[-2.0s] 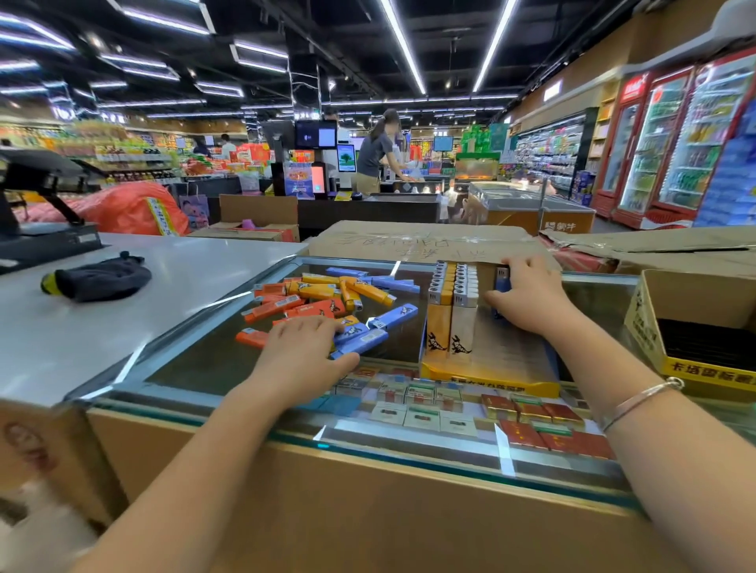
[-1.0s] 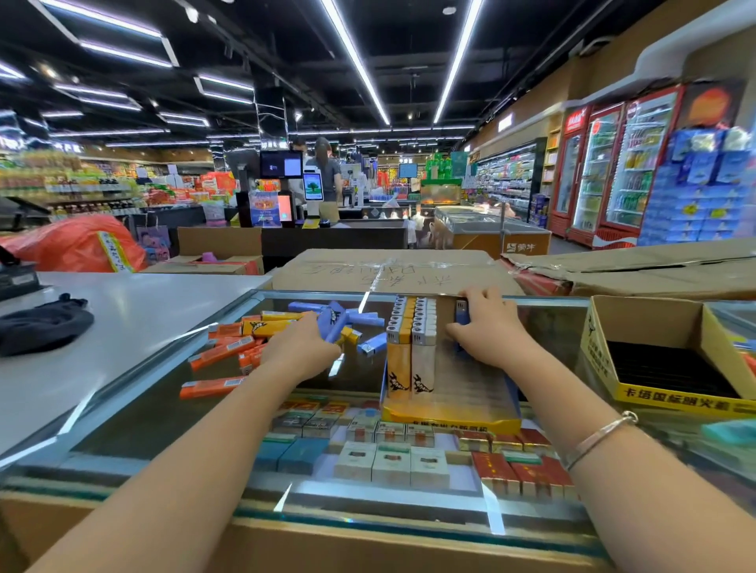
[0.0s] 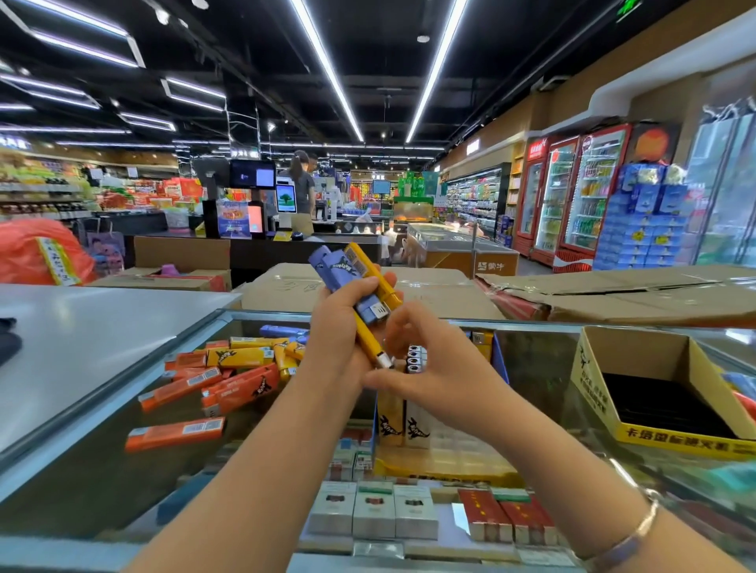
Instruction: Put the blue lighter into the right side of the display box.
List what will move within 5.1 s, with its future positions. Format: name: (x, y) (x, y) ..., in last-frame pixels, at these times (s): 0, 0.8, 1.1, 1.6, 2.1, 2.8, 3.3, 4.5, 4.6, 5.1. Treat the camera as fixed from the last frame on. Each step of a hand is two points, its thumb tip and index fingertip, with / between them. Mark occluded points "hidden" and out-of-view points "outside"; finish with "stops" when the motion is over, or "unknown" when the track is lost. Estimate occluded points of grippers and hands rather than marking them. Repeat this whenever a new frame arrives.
yellow lighter: (369, 340) (488, 343) (482, 364) (482, 365) (483, 366) (484, 368) hidden hidden hidden hidden
yellow lighter: (373, 276) (379, 297) (379, 297) (387, 304) (390, 305) (488, 303) (485, 370) (487, 381) stops
blue lighter: (358, 287) (355, 301) (353, 301) hidden hidden hidden (370, 316) (422, 296) (449, 289) (464, 346)
blue lighter: (331, 272) (341, 274) (340, 278) (344, 298) (343, 300) (362, 303) (348, 286) (359, 286) (358, 287) (362, 303)
left hand: (377, 278)/(379, 266) (376, 286)/(378, 281) (381, 286)/(383, 284) (382, 288)/(366, 280) (385, 287)/(376, 290) (376, 270)/(382, 286) (386, 285)/(384, 291) (395, 286)/(393, 293) (396, 282)/(394, 289) (360, 265)/(374, 283)
right hand: (360, 373)/(380, 340) (481, 318)/(470, 306) (477, 334)/(465, 323) (482, 339)/(472, 338) (408, 350)/(385, 310) (491, 271)/(488, 272) (474, 348)/(474, 336) (442, 287)/(439, 269) (471, 270)/(462, 248) (456, 317)/(445, 304)

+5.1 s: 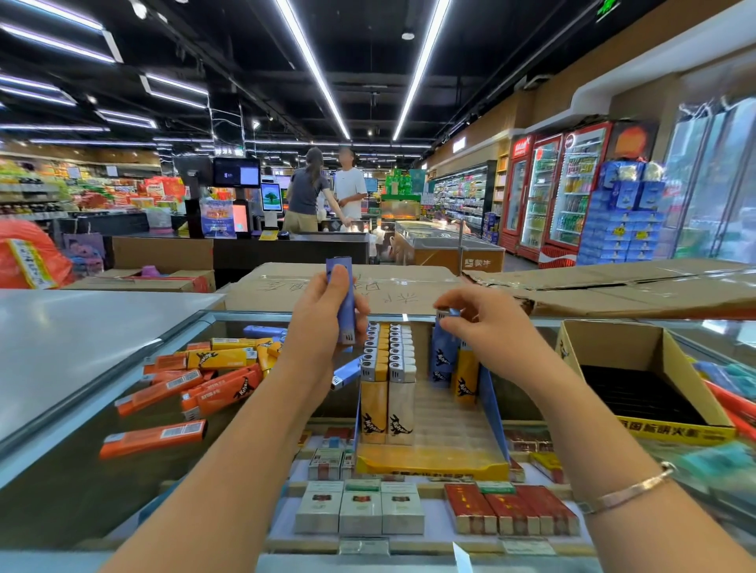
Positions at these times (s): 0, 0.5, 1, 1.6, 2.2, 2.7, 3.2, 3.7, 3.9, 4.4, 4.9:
blue lighter: (445, 343) (443, 361) (443, 362) (443, 362) hidden hidden hidden hidden hidden hidden hidden
blue lighter: (343, 301) (346, 310) (362, 307) (384, 305) (442, 355) (445, 367) stops
blue lighter: (346, 372) (346, 372) (346, 372) (346, 372) (346, 372) (346, 372) (346, 372) (346, 372) (347, 370) (349, 365) (303, 355)
yellow lighter: hidden hidden hidden hidden hidden hidden hidden (311, 336) (352, 347) (336, 365) hidden
left hand: (341, 263)/(355, 282) (345, 273)/(352, 268) (361, 274)/(348, 271) (389, 294)/(360, 285) (420, 398)/(428, 342) (421, 392)/(426, 342) (301, 351)/(324, 315) (309, 338)/(309, 332) (358, 355)/(354, 350) (338, 379)/(321, 366) (280, 363)/(279, 358)
right hand: (438, 313)/(427, 301) (437, 332)/(430, 324) (424, 293)/(422, 301) (409, 301)/(415, 292) (440, 321)/(430, 311) (443, 338)/(432, 329) (435, 339)/(436, 334) stops

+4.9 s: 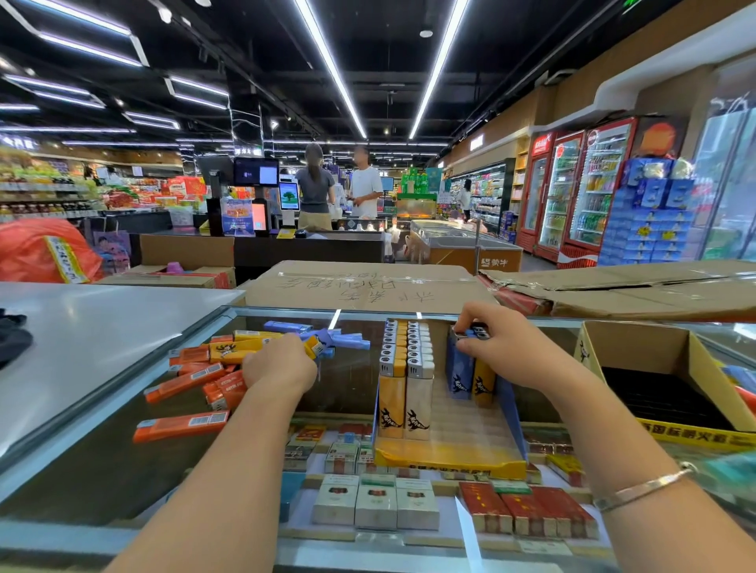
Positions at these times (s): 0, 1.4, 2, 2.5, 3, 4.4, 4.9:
blue lighter: (324, 350) (377, 288) (384, 289) (390, 297) (408, 304) (464, 372) (469, 375)
yellow lighter: (311, 347) (441, 274) (492, 355) (489, 373) (495, 383) stops
yellow lighter: hidden (370, 320) (369, 318) (367, 318) (363, 317) (374, 313) (383, 302)
left hand: (299, 358)/(298, 353) (403, 276)/(398, 266) (403, 281)/(406, 277) (403, 287)/(403, 280) (398, 283)/(380, 273) (383, 273)/(394, 284) (380, 270)/(380, 275)
right hand: (454, 336)/(456, 332) (452, 282)/(451, 266) (482, 331)/(472, 322) (483, 347)/(477, 340) (436, 318)/(437, 308) (450, 346)/(448, 331) (439, 319)/(450, 327)

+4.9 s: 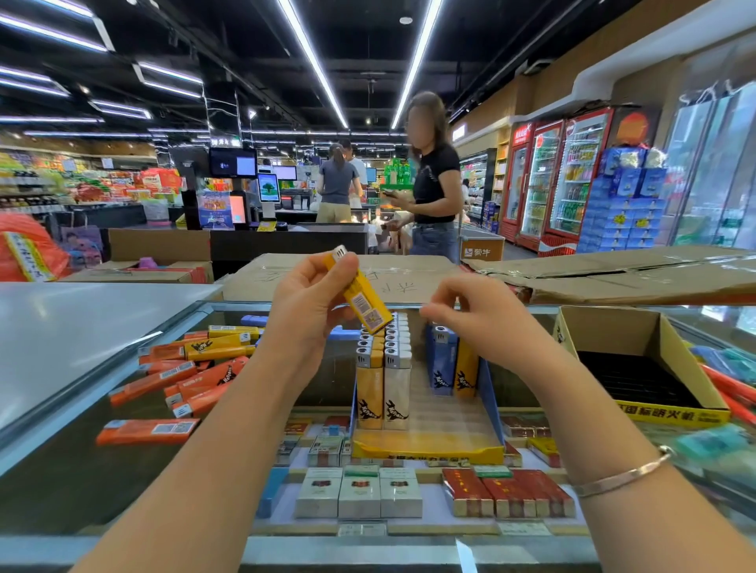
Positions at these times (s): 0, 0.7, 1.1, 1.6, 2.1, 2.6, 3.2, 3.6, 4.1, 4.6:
yellow lighter: (359, 292) (395, 297) (460, 295) (473, 338) (470, 360) (469, 368) stops
left hand: (355, 259)/(356, 264) (407, 288)/(396, 278) (428, 368)/(430, 304) (419, 380)/(423, 325) (419, 379)/(424, 324) (420, 354)/(426, 318) (281, 353)/(293, 330) (298, 351)/(294, 334) (334, 343)/(348, 326) (314, 339)/(311, 329)
right hand: (417, 308)/(429, 316) (406, 308)/(389, 281) (446, 307)/(438, 258) (455, 323)/(447, 303) (459, 337)/(456, 322) (451, 353)/(460, 332) (444, 317)/(459, 323) stops

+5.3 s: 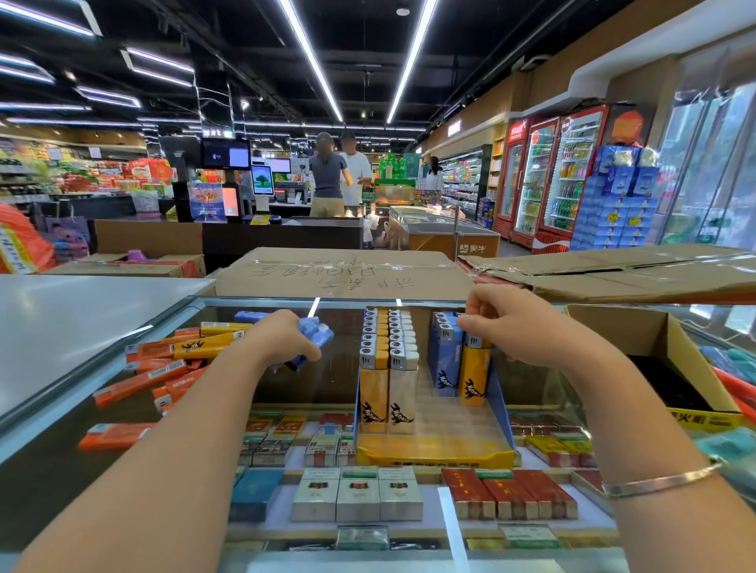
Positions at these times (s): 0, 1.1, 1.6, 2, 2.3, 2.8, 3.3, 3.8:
blue lighter: (317, 338) (457, 330) (454, 359) (452, 366) (454, 377) (454, 377) (454, 377) hidden
blue lighter: (307, 327) (381, 265) (386, 271) (375, 288) (386, 283) (412, 305) (456, 321) (450, 367)
blue lighter: (300, 357) (360, 278) (363, 279) (355, 311) (349, 309) (361, 343) (337, 320) (355, 309)
left hand: (315, 355)/(304, 345) (400, 268)/(391, 270) (391, 285)/(396, 271) (386, 254)/(391, 253) (383, 251)/(380, 253) (424, 282)/(396, 280) (348, 225)/(352, 264) (345, 267)/(351, 250)
right hand: (451, 315)/(466, 326) (441, 306)/(433, 292) (440, 333)/(438, 316) (437, 342)/(443, 333) (428, 287)/(431, 300) (399, 322)/(415, 271) (437, 290)/(439, 275) (424, 343)/(427, 326)

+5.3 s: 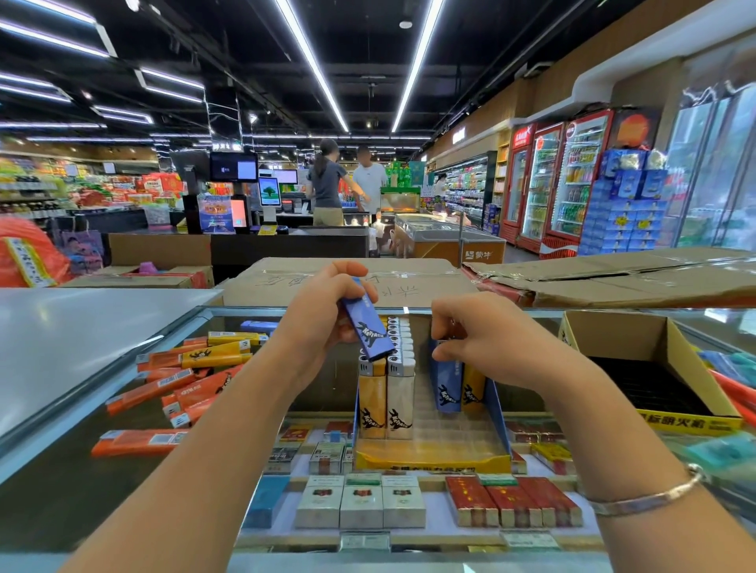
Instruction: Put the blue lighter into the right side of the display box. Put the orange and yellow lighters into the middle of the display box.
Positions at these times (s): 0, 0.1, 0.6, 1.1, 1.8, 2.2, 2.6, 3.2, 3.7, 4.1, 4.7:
blue lighter: (367, 321) (365, 321) (405, 319) (439, 333) (454, 391) stops
orange lighter: (142, 443) (142, 443) (142, 443) (142, 443) (142, 443) (142, 443) (160, 453) (185, 467) (249, 431) (261, 406) (227, 387)
left hand: (354, 292)/(368, 276) (353, 291)/(367, 275) (402, 303)/(385, 266) (440, 349)/(424, 278) (415, 397)/(432, 323) (418, 330)/(412, 283) (287, 365)/(313, 319) (194, 467)/(237, 409) (248, 442)/(237, 437) (259, 417)/(250, 401) (217, 385)/(211, 376)
right hand: (428, 351)/(432, 338) (428, 356)/(433, 345) (421, 288)/(419, 281) (429, 309)/(428, 299) (441, 362)/(450, 357) (422, 331)/(420, 298) (417, 326)/(409, 326) (419, 326)/(407, 325) (420, 327)/(406, 333) stops

